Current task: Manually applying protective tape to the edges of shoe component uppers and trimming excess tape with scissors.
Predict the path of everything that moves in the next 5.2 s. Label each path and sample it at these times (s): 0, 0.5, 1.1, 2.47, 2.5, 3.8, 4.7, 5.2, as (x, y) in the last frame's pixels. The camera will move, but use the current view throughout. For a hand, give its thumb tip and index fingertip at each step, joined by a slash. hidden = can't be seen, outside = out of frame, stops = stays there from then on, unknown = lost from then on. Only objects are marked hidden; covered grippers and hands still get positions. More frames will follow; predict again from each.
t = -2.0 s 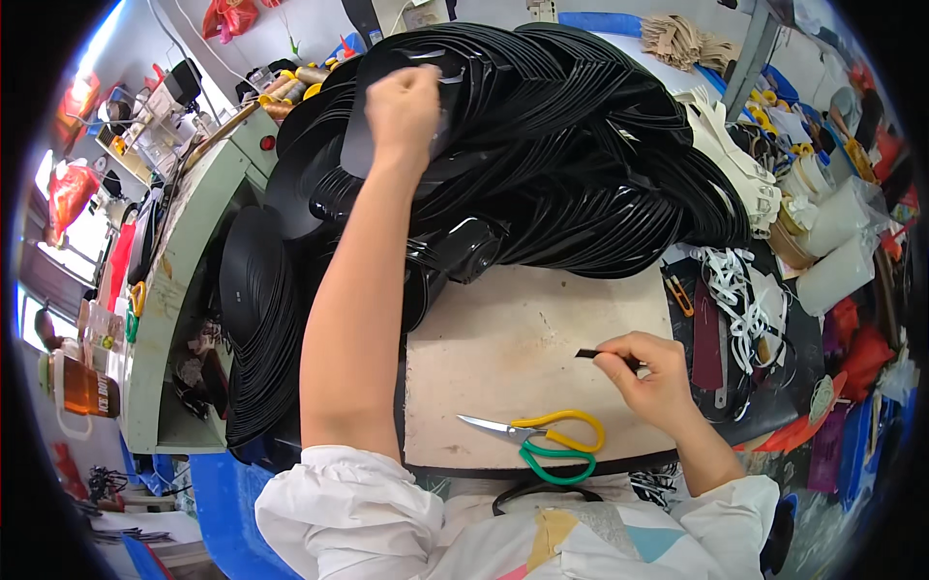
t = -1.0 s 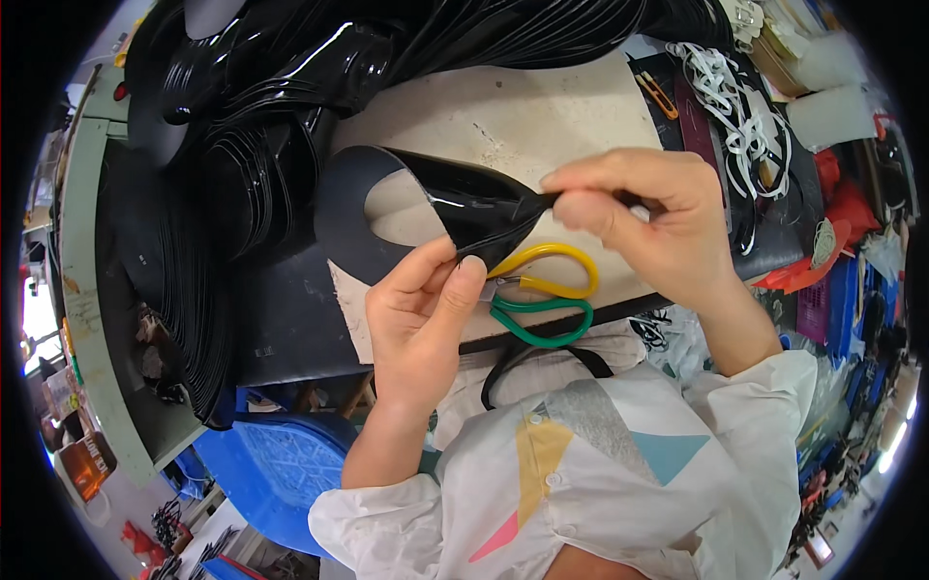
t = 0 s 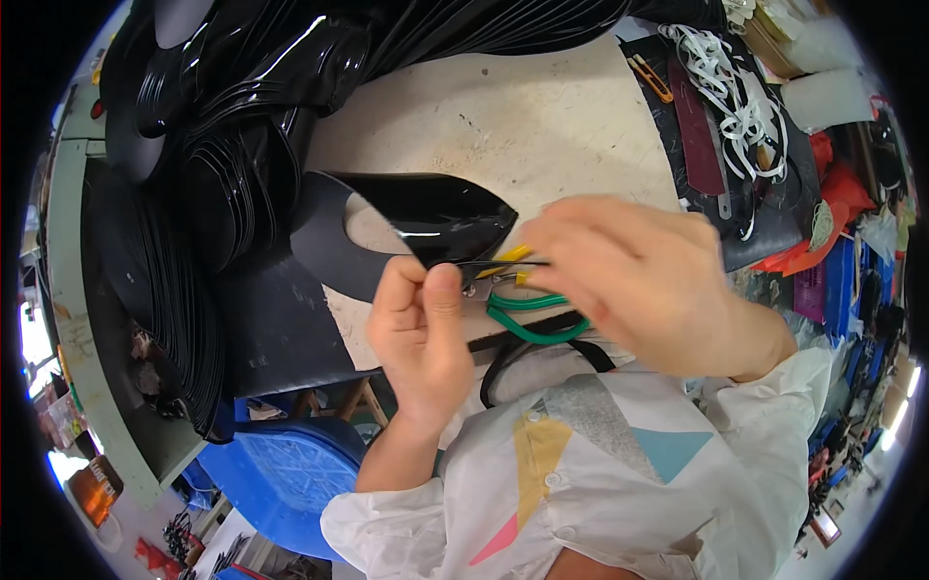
scissors with yellow and green handles: (508, 287) (508, 287) (508, 287) (540, 259) (549, 262) (499, 286) (559, 222) (556, 261)
long black tape strip with white backing: (515, 264) (510, 277) (471, 327) (495, 184) (492, 182) (482, 166) stops
glossy black shoe upper: (406, 232) (406, 250) (374, 285) (323, 293) (324, 294) (55, 273) (132, 250) (132, 250)
left hand: (444, 274)/(456, 278) (396, 316)/(417, 288) (394, 344)/(376, 295) (350, 322)/(328, 269) (352, 319)/(331, 268) (130, 280)/(121, 286) (486, 288)/(495, 309) (289, 273)/(301, 256)
right hand: (555, 300)/(555, 256) (545, 280)/(554, 263) (462, 350)/(473, 334) (567, 291)/(571, 256) (570, 309)/(578, 262) (527, 325)/(540, 268) (589, 242)/(602, 290) (584, 285)/(607, 275)

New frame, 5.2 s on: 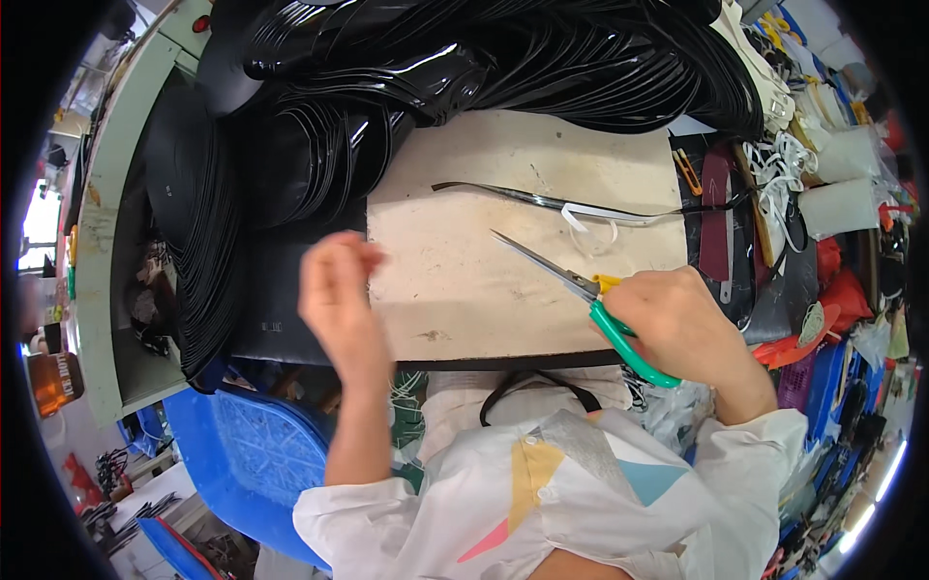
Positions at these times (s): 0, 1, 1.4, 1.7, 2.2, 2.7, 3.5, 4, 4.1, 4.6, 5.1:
scissors with yellow and green handles: (595, 294) (561, 317) stops
long black tape strip with white backing: (559, 204) (529, 118) (590, 143) (661, 124) (640, 97) (564, 289) (540, 298) (505, 297) (529, 296) (513, 316) (498, 269)
glossy black shoe upper: hidden outside outside outside (383, 16) (437, 257) (446, 265) (436, 258) (438, 252) (423, 270) (409, 264)
left hand: (363, 243)/(375, 233) outside outside outside (465, 55)/(437, 54) (487, 316)/(490, 289) (504, 318)/(500, 318) (484, 290)/(479, 325) (474, 286)/(473, 324) (410, 325)/(431, 333) (413, 331)/(400, 360)
right hand: (608, 322)/(628, 318) (533, 117)/(533, 121) (599, 135)/(605, 146) (644, 120)/(649, 124) (632, 101)/(639, 94) (559, 295)/(552, 280) (527, 302)/(533, 300) (545, 342)/(530, 282) (558, 327)/(555, 278) (548, 329)/(568, 311) (500, 309)/(512, 300)

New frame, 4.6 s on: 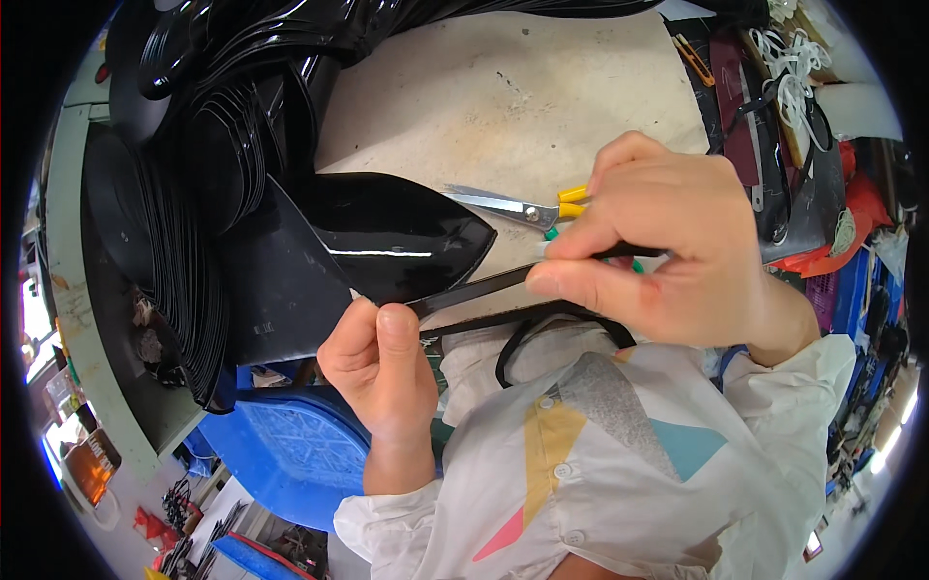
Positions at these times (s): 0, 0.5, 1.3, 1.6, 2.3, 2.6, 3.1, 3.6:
scissors with yellow and green handles: (543, 215) (543, 215) (543, 215) (543, 215) (576, 226) (611, 208) (604, 316) (565, 307)
long black tape strip with white backing: (501, 281) (476, 218) (514, 286) (530, 211) (529, 158) (540, 136) (547, 140) (566, 113)
glossy black shoe upper: (380, 239) (324, 248) (305, 303) (286, 356) (321, 314) (321, 306) (314, 316) (330, 291)
left hand: (379, 313)/(408, 313) (385, 318)/(382, 352) (415, 352)/(403, 297) (380, 344)/(360, 329) (366, 302)/(351, 257) (355, 309)/(352, 247) (346, 324)/(351, 260) (370, 317)/(373, 247)
right hand: (553, 287)/(576, 262) (484, 270)/(500, 252) (492, 281)/(506, 276) (662, 96)/(670, 94) (618, 246)/(613, 195) (658, 245)/(656, 197) (605, 391)/(615, 292) (567, 392)/(606, 290)

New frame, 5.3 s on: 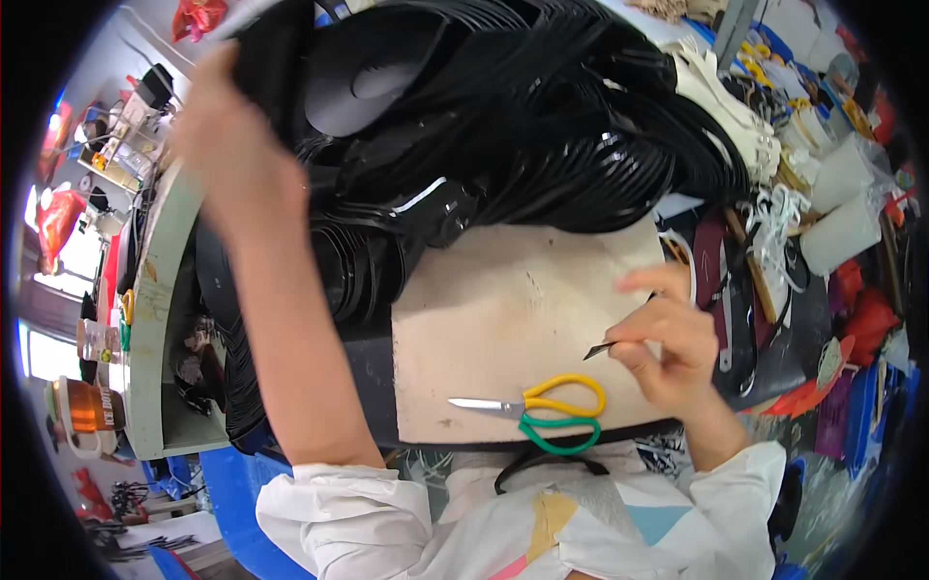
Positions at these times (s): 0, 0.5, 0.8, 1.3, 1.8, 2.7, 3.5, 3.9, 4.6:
scissors with yellow and green handles: (534, 410) (534, 410) (534, 410) (534, 410) (534, 410) (534, 410) (534, 410) (541, 422) (519, 428)
long black tape strip with white backing: (610, 345) (563, 390) (550, 398) (548, 387) (507, 408) (521, 397) (531, 361) (537, 335) (551, 328)
glossy black shoe upper: (273, 72) (469, 355) (469, 360) (451, 363) (431, 362) (422, 385) (384, 382) (392, 387) (407, 379)
left hand: (239, 70)/(244, 55) (500, 400)/(507, 391) (507, 413)/(521, 394) (496, 393)/(493, 420) (454, 393)/(445, 432) (414, 438)/(434, 430) (419, 410)/(410, 390) (394, 410)/(396, 364) (427, 409)/(417, 373)
right hand: (603, 348)/(611, 335) (553, 394)/(555, 387) (530, 401)/(532, 395) (526, 401)/(522, 373) (520, 422)/(535, 392) (492, 409)/(495, 387) (550, 424)/(544, 396) (555, 464)/(568, 413) (512, 479)/(554, 432)

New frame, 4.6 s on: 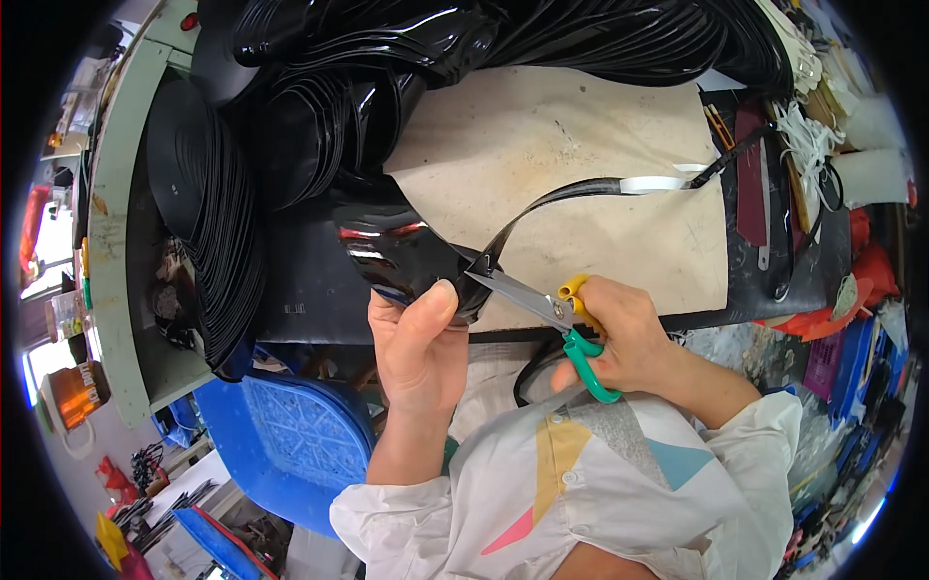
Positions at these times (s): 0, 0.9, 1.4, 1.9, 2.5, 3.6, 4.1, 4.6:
long black tape strip with white backing: (588, 187) (585, 194) (655, 230) (622, 141) (583, 276) (521, 305) (580, 273) (549, 279)
glossy black shoe upper: (404, 254) (184, 152) hidden hidden (181, 164) stops
glossy black shoe upper: hidden hidden hidden hidden (481, 222) (442, 225) (445, 244) (411, 244)
left hand: (436, 294)/(418, 242) (202, 173)/(198, 174) outside (281, 163)/(269, 106) (528, 290)/(548, 255) (446, 275)/(447, 322) (415, 314)/(445, 319) (460, 308)/(420, 253)
right hand: (545, 383)/(595, 321) (497, 248)/(478, 222) (565, 225)/(559, 202) (721, 181)/(721, 171) (571, 280)/(578, 276) (559, 330)/(585, 306) (537, 285)/(559, 279) (482, 308)/(512, 275)

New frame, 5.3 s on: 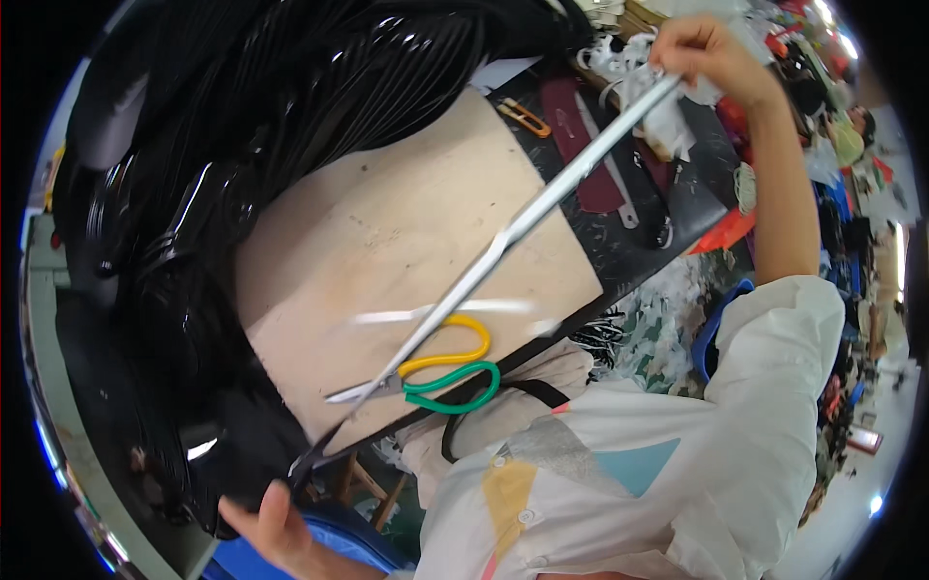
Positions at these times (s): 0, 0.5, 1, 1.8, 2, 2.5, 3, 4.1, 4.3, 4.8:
scissors with yellow and green handles: (418, 376) (418, 376) (444, 357) (408, 392) (418, 387) (409, 365) (414, 372) stops
long black tape strip with white backing: (493, 254) (403, 216) (373, 243) (375, 238) (381, 231) (380, 276) (428, 257) (448, 260) (463, 256) (419, 342)
glossy black shoe upper: (239, 457) (264, 385) (257, 409) (251, 417) (252, 411) (87, 471) (98, 371) stops
glossy black shoe upper: hidden hidden hidden hidden hidden hidden (127, 103) (55, 180) (116, 321) (322, 343)
left hand: (274, 485)/(236, 457) (295, 393)/(275, 370) (272, 434)/(250, 390) (293, 428)/(268, 404) (296, 422)/(273, 402) (140, 451)/(124, 446) (119, 368)/(107, 368) unknown
right hand: (654, 69)/(646, 64) (479, 378)/(462, 364) (487, 385)/(478, 342) (442, 443)/(449, 374) (446, 439)/(457, 377) (467, 365)/(440, 338) (350, 361)/(332, 356) (402, 283)/(403, 279) (423, 282)/(420, 268) (389, 366)/(396, 359)

